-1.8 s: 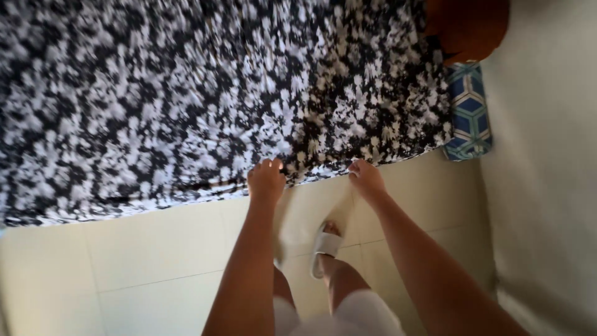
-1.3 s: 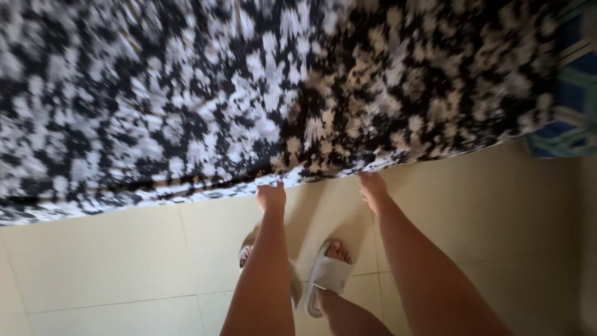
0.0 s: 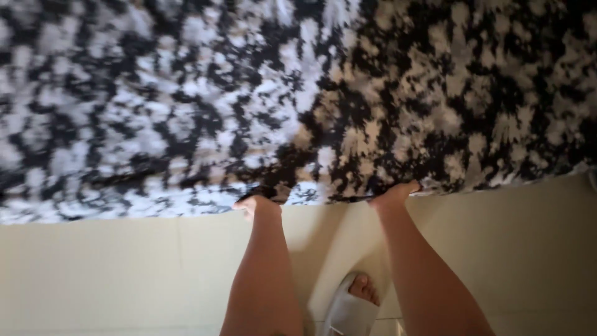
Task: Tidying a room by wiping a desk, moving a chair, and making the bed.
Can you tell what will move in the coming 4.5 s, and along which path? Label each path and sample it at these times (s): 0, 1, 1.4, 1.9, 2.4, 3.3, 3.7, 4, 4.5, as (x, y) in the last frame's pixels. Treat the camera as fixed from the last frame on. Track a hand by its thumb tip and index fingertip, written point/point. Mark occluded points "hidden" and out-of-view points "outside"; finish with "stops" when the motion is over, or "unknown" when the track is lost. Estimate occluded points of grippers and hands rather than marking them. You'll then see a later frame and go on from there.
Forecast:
black and white floral bedsheet: (289, 98) (236, 99) outside stops
left hand: (231, 202)/(248, 206) (209, 184)/(185, 196) (175, 249)/(132, 237) unknown
right hand: (415, 172)/(393, 150) (312, 184)/(320, 190) (293, 213)/(310, 186) unknown

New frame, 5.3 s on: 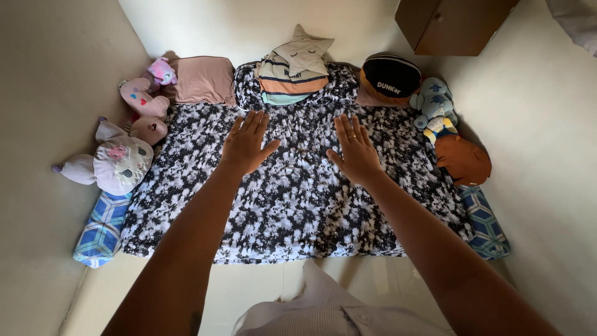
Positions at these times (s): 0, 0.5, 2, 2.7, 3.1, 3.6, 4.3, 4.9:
left hand: (279, 141)/(266, 112) (274, 139)/(260, 112) (283, 152)/(274, 127) stops
right hand: (327, 150)/(338, 117) (331, 144)/(345, 111) (328, 157)/(342, 130) stops

